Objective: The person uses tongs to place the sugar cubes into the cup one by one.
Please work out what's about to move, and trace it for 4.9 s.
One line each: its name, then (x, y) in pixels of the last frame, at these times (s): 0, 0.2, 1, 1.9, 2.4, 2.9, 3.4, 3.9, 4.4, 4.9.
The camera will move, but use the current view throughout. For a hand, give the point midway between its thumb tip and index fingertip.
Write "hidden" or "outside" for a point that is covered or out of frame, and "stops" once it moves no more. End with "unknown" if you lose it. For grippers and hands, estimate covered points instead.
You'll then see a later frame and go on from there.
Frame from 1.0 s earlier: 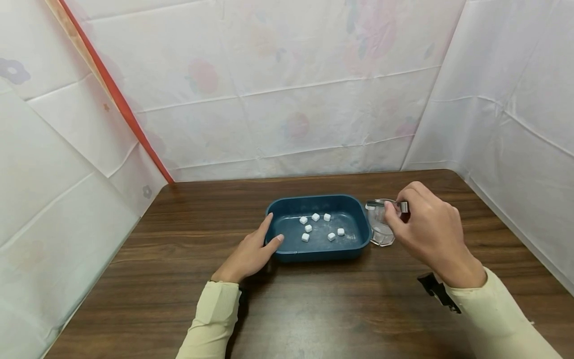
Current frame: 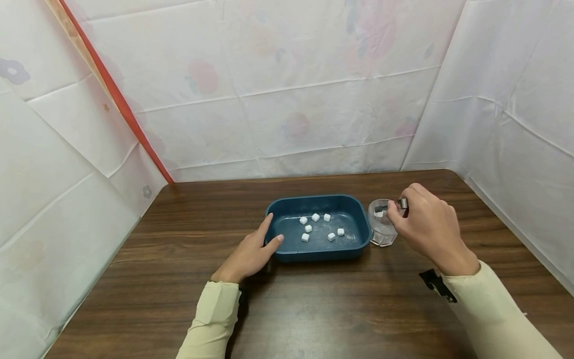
metal tongs: (390, 206) (390, 208) (388, 208) (388, 205) (377, 209) (361, 217) (352, 229) (345, 235) stops
right hand: (392, 209) (391, 211) (389, 211) (392, 207) (380, 212) (364, 222) (351, 233) (346, 238) (344, 242) (344, 244)

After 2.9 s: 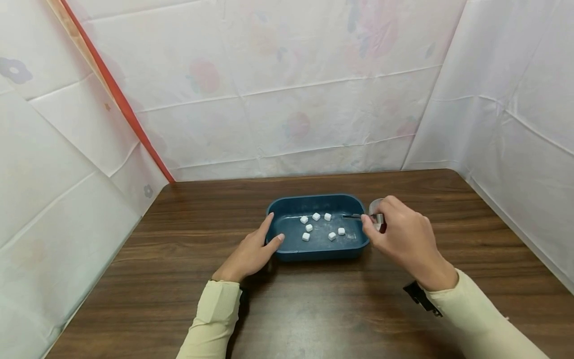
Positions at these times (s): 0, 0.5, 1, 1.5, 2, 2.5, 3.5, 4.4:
metal tongs: (361, 216) (352, 228) (345, 234) stops
right hand: (364, 221) (352, 232) (347, 237) (344, 241) stops

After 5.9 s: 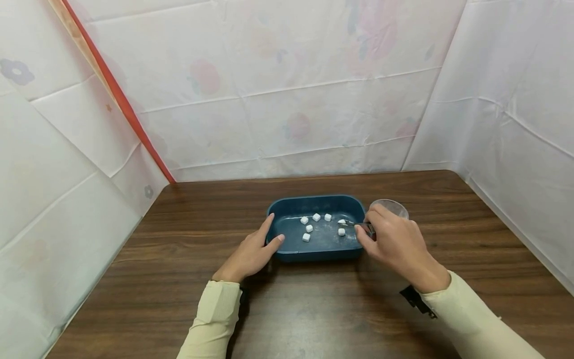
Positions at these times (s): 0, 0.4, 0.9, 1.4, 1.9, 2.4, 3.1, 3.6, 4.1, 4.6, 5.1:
metal tongs: (354, 225) (358, 222) (366, 215) (373, 211) (380, 209) (388, 207) (390, 208) (391, 211) stops
white sugar cube: (342, 221) (344, 219) (353, 213) (361, 208) (370, 206) (377, 204) (381, 207) hidden hidden hidden hidden
right hand: (357, 232) (359, 229) (367, 220) (378, 219) (381, 216) (389, 211) (392, 212) (394, 214) stops

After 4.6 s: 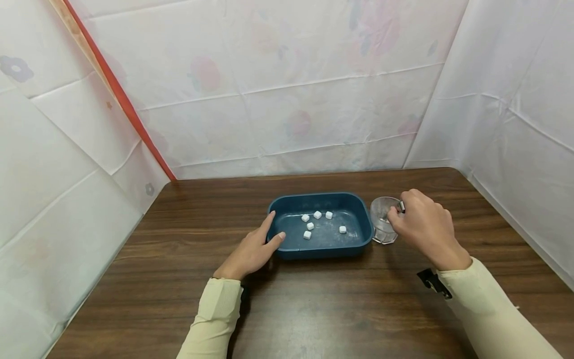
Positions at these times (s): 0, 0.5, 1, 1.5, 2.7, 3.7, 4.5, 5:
metal tongs: (394, 210) (395, 211) (394, 211) (394, 211) (392, 209) (389, 206) (370, 213) (361, 220)
right hand: (397, 214) (396, 215) (396, 215) (396, 215) (400, 215) (395, 210) (373, 216) (364, 224)

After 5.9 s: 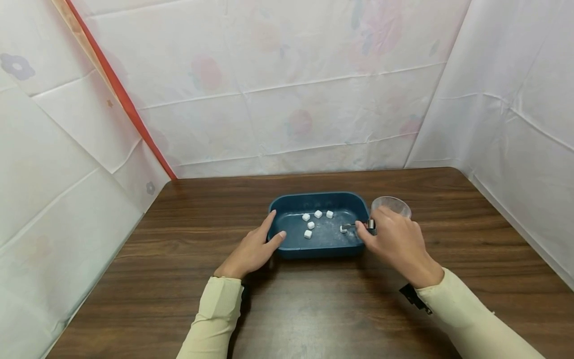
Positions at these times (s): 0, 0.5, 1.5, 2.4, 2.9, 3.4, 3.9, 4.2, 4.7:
white sugar cube: (343, 229) (343, 229) (343, 229) (346, 227) (345, 225) (347, 225) (347, 222) (347, 221) (351, 218)

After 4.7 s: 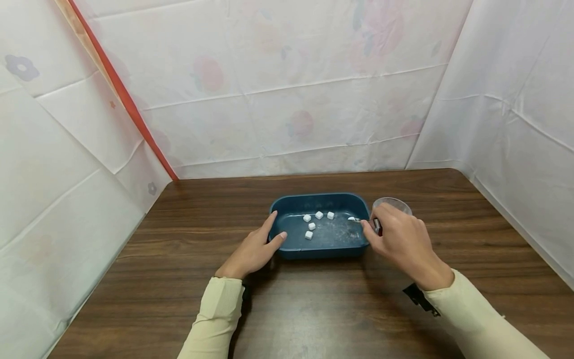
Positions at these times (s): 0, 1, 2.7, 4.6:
metal tongs: (361, 221) (370, 216) (388, 203) (392, 209)
white sugar cube: (352, 218) (357, 214) (373, 201) hidden
right hand: (363, 227) (372, 219) (391, 207) (396, 212)

